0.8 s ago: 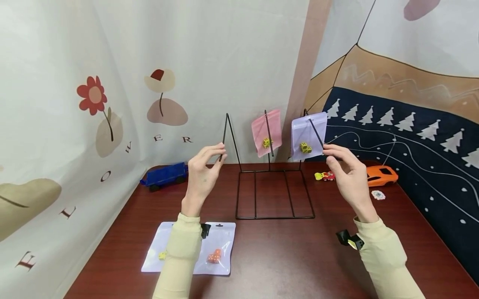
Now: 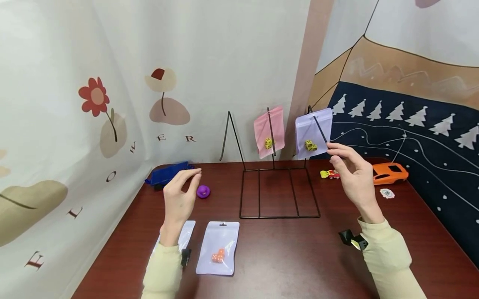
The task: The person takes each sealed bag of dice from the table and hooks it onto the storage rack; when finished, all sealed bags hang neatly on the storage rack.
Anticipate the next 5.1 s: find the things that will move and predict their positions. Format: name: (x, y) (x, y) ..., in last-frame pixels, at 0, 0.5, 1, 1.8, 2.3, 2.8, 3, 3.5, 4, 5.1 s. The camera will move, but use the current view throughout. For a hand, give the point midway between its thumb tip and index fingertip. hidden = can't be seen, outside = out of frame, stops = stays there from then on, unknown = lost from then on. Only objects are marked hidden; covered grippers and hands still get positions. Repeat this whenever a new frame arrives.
lavender bag with yellow dice: (183, 237) (183, 237) (183, 237) (174, 243) (175, 243) (179, 234) (184, 230) (195, 215) (216, 199) (222, 173)
left hand: (193, 172) (159, 207) (148, 230) (154, 242) (153, 243) (160, 234) (163, 231) (172, 219) (191, 208) (201, 183)

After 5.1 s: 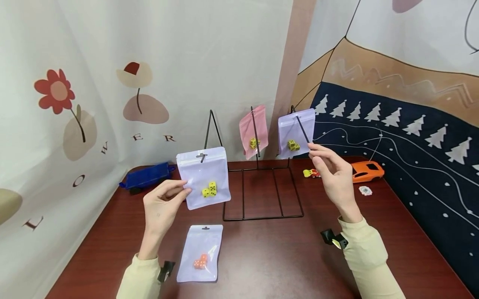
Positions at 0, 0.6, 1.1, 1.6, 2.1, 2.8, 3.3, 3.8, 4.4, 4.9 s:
lavender bag with yellow dice: (204, 178) (209, 166) (212, 157) (216, 146) (220, 139) (217, 136) (214, 132) stops
left hand: (181, 187) (186, 173) (189, 163) (192, 151) (195, 143) (195, 142) (188, 157) (177, 233) (180, 261) (183, 260)

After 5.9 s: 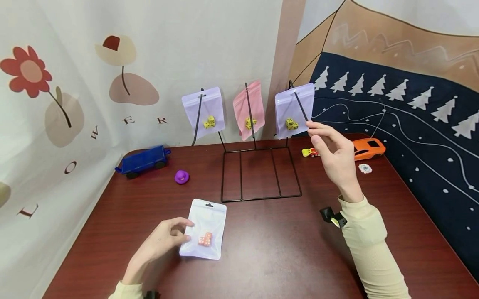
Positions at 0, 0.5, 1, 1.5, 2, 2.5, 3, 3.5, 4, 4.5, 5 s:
lavender bag with orange dice: (204, 229) (207, 216) (198, 186) (195, 172) (199, 165) (201, 153) (203, 145) (204, 136) (205, 127) (208, 123) (204, 120)
left hand: (185, 233) (186, 224) (177, 202) (175, 189) (179, 180) (182, 168) (184, 158) (185, 148) (189, 138) (190, 134) (188, 133)

